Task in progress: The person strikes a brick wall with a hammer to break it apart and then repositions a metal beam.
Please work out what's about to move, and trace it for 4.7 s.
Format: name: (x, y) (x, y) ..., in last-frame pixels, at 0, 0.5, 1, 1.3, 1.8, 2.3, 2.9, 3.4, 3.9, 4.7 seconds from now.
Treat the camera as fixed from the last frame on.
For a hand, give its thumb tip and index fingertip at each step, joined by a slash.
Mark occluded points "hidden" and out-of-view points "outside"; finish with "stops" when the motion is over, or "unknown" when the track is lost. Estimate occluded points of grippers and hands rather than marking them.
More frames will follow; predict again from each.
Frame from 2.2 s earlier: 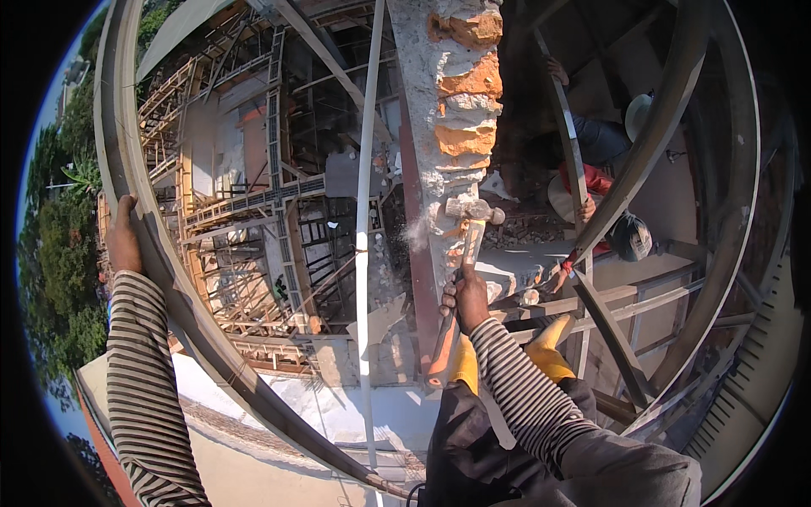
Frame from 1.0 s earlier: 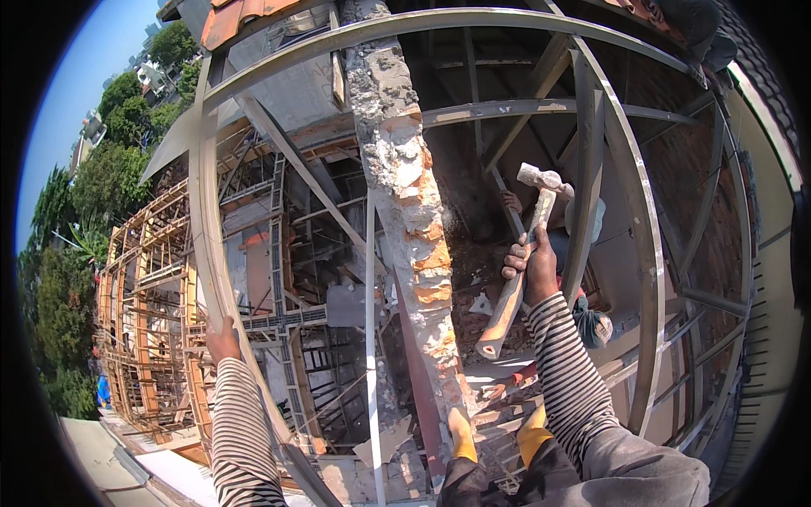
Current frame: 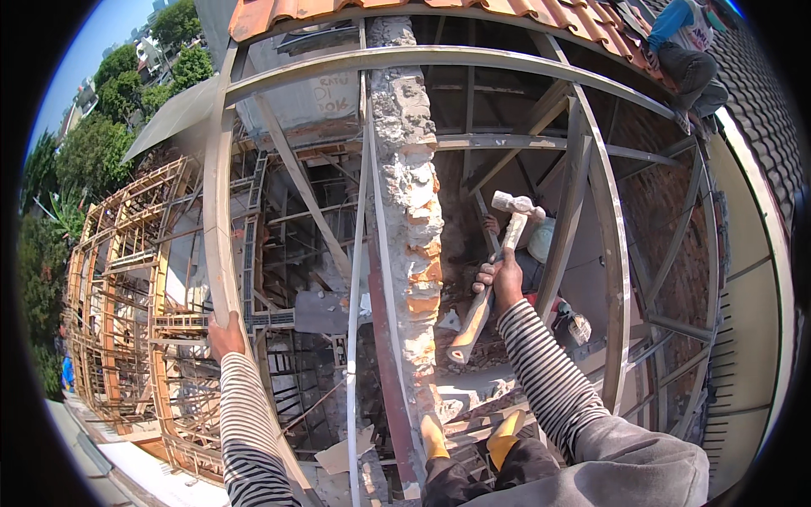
hammer with orange and black handle: (499, 264) (479, 272) (484, 266) (501, 255) (485, 215) (435, 238) (460, 221) (468, 219) (488, 211) (473, 212)
right hand: (507, 245)/(495, 259) (475, 252)/(468, 271) (484, 245)/(480, 264) (507, 234)/(497, 247) (501, 194)/(479, 215) (437, 208)/(428, 233) (468, 191)/(453, 214) (483, 190)/(466, 211) (503, 197)/(478, 209) (491, 181)/(469, 203)

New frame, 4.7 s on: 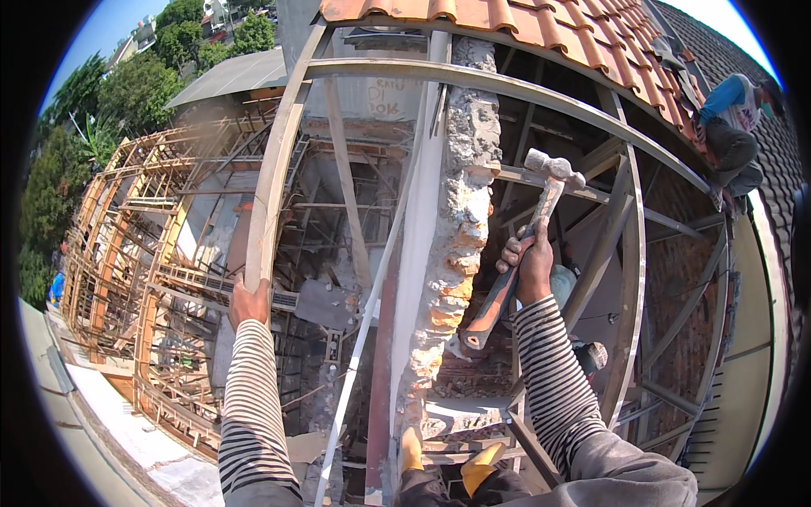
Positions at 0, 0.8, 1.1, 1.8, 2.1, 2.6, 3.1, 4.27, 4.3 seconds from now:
hammer with orange and black handle: (526, 241) (489, 258) (541, 239) (490, 255) (535, 242) (512, 245) (486, 255) (528, 239) (539, 239)
right hand: (549, 217)/(524, 232) (497, 227)/(486, 248) (556, 223)/(531, 233) (496, 226)/(486, 243) (544, 226)/(521, 237) (525, 231)/(503, 245) (493, 226)/(482, 246) (545, 223)/(525, 241) (555, 220)/(531, 238)

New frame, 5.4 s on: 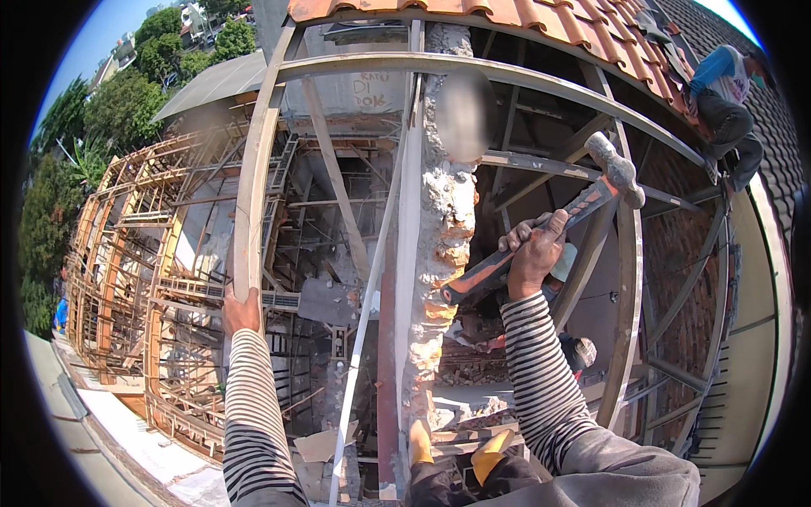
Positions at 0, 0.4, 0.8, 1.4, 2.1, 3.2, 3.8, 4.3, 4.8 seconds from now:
hammer with orange and black handle: (547, 228) (524, 231) (499, 240) (510, 233) (529, 232) (517, 444) (539, 448) (518, 451) (493, 467)
left hand: (251, 289)/(232, 285) (248, 292)/(230, 288) (250, 290)/(231, 285) (247, 291)/(227, 285) (250, 290)/(230, 284) (253, 288)/(232, 288) (247, 284)/(234, 286) (232, 285)/(224, 277) unknown
right hand: (554, 213)/(529, 226) (543, 205)/(521, 223) (514, 213)/(497, 232) (528, 209)/(507, 229) (547, 211)/(521, 227) (503, 449)/(513, 448) (527, 456)/(532, 455) (516, 462)/(524, 463) (487, 481)/(501, 472)

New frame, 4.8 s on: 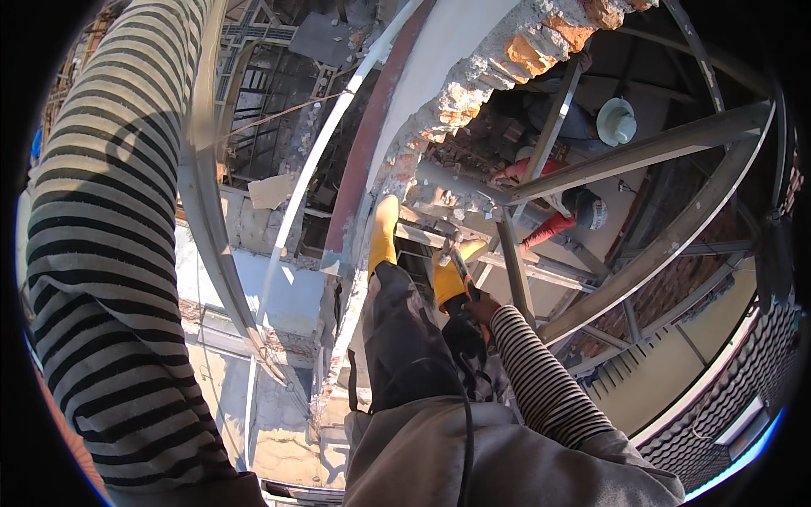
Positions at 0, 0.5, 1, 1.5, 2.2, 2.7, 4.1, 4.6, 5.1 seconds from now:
hammer with orange and black handle: (470, 286) (472, 282) (475, 275) (476, 293) (534, 291) (565, 230) (674, 51) stops
right hand: (460, 304)/(474, 294) (462, 308)/(476, 305) (467, 305)/(480, 299) (467, 324)/(481, 315) (523, 315)/(525, 311) (545, 263)/(543, 264) (660, 57)/(658, 62) (663, 60)/(661, 65) (666, 73)/(666, 77)

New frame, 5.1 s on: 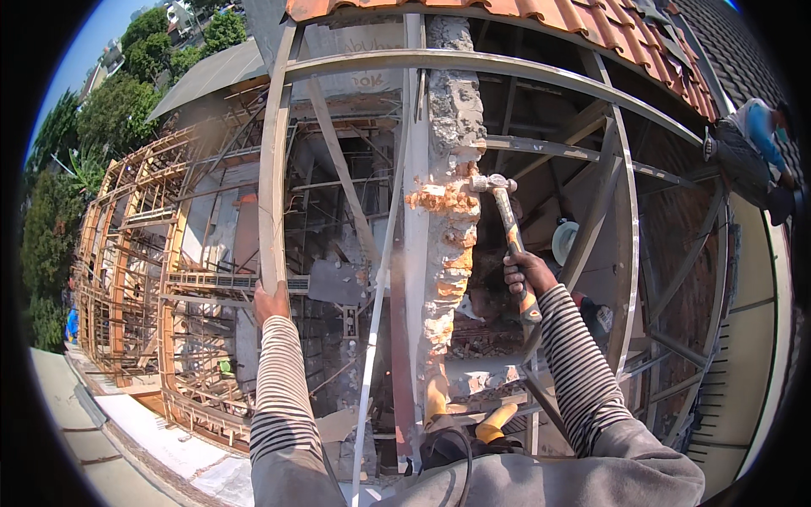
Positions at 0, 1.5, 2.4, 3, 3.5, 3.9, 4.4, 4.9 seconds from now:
hammer with orange and black handle: (512, 238) (522, 408) (621, 252) (589, 207) (541, 197) (568, 201) (569, 196) (589, 176)
left hand: (282, 282)/(262, 281) (287, 279)/(263, 279) (279, 248)/(260, 262) (280, 246)/(258, 257) (279, 246)/(259, 255) (283, 244)/(260, 257) (281, 246)/(265, 258) (280, 247)/(266, 260)
right hand: (509, 261)/(513, 261) (523, 433)/(532, 420) (602, 255)/(604, 260) (580, 217)/(580, 219) (541, 213)/(541, 216) (559, 205)/(557, 208) (554, 198)/(552, 202) (573, 185)/(572, 188)

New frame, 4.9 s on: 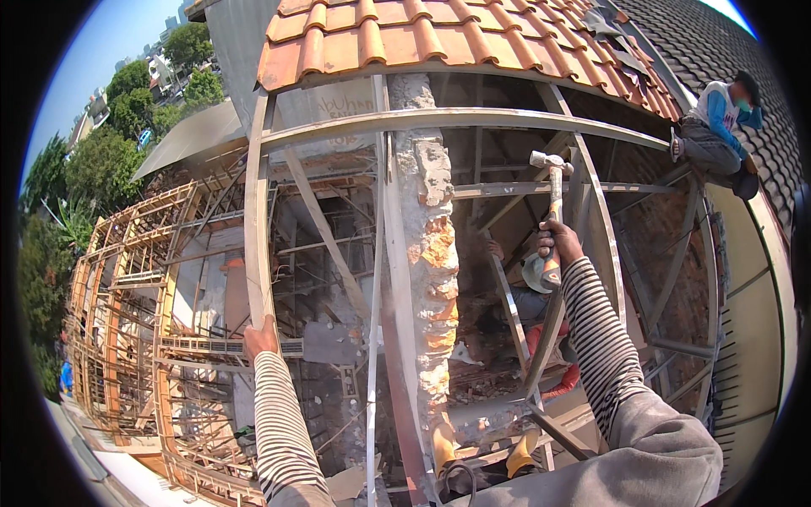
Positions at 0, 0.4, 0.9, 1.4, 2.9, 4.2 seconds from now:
hammer with orange and black handle: (555, 213) (511, 230) (504, 228) (491, 229) (501, 196) (519, 175)
right hand: (540, 224)/(541, 228) (517, 246)/(519, 247) (506, 238)/(509, 241) (488, 241)/(489, 245) (477, 208)/(478, 212) (485, 181)/(488, 186)

